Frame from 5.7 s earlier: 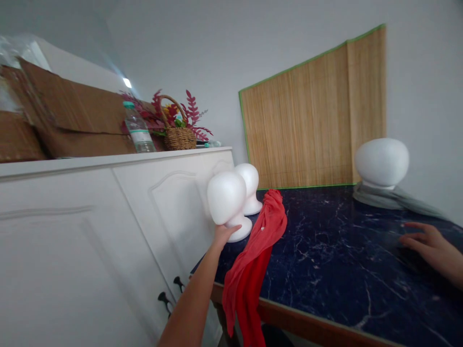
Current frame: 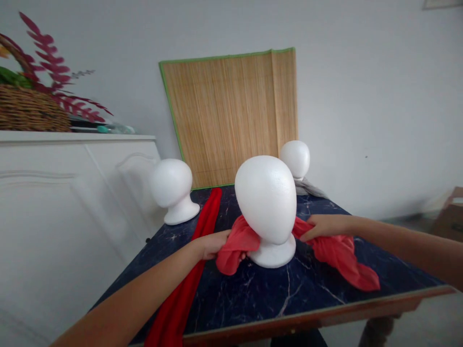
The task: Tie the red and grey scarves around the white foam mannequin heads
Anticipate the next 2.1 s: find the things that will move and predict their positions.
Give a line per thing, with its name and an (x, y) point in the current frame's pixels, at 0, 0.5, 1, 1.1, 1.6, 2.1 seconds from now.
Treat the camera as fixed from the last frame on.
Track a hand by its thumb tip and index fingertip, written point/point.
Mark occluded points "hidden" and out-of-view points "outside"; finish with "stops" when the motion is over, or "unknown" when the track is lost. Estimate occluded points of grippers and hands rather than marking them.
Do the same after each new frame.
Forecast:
coral red sheer scarf: (304, 234) (274, 277) (269, 282) (265, 280) (265, 272) (256, 264)
right hand: (302, 240)/(309, 244) (272, 251)/(273, 245) (275, 257)/(274, 256) (273, 251)/(271, 251) (273, 262)/(275, 257) (281, 251)/(280, 252)

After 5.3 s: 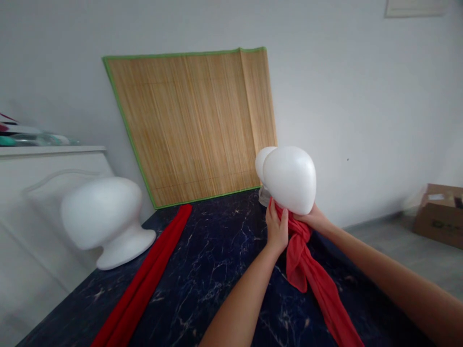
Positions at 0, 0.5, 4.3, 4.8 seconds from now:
coral red sheer scarf: (302, 251) (298, 241) (301, 240) (301, 240)
long bright red scarf: (147, 278) (147, 278) (129, 333) outside
left hand: (284, 210)/(273, 198) (280, 213)/(276, 202) (145, 219)/(151, 225) (22, 223)/(64, 198)
right hand: (290, 211)/(295, 193) (300, 262)/(297, 252) unknown

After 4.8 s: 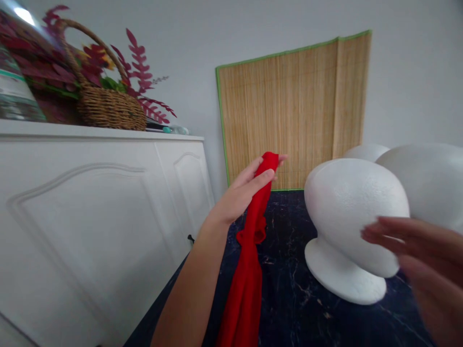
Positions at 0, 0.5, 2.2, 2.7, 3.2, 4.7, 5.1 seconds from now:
long bright red scarf: (247, 255) (337, 273) outside (432, 124) (450, 292) (379, 328) (384, 335)
left hand: (273, 172)/(283, 160) (335, 257)/(319, 251) (217, 136)/(200, 143) (244, 155)/(244, 157) (289, 262)/(280, 254) unknown

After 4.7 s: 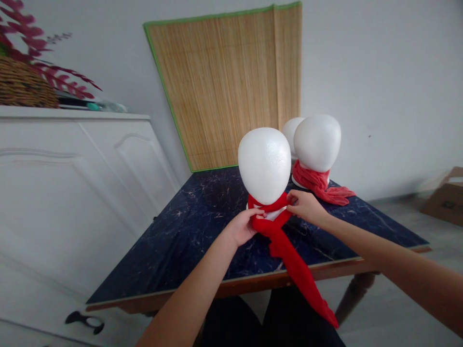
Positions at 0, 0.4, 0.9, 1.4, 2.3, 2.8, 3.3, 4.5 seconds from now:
long bright red scarf: (278, 234) (273, 234) (264, 238) (259, 245) (267, 274) (249, 266) (260, 252) (289, 232)
right hand: (289, 209)/(288, 205) (288, 207)/(286, 205) (288, 208)/(282, 202) (275, 215)/(268, 197) (277, 218)/(268, 207) (275, 219)/(268, 207) (275, 219)/(267, 204) (276, 225)/(266, 205)

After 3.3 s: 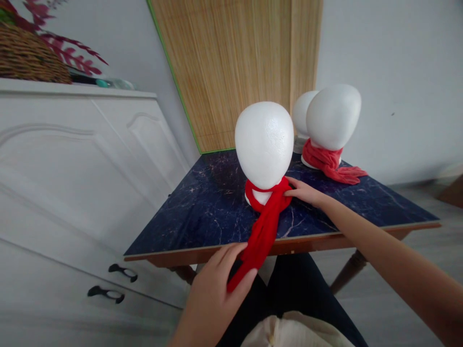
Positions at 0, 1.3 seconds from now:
long bright red scarf: (267, 222) (295, 206)
left hand: (247, 269)/(246, 245) (346, 292)/(336, 253)

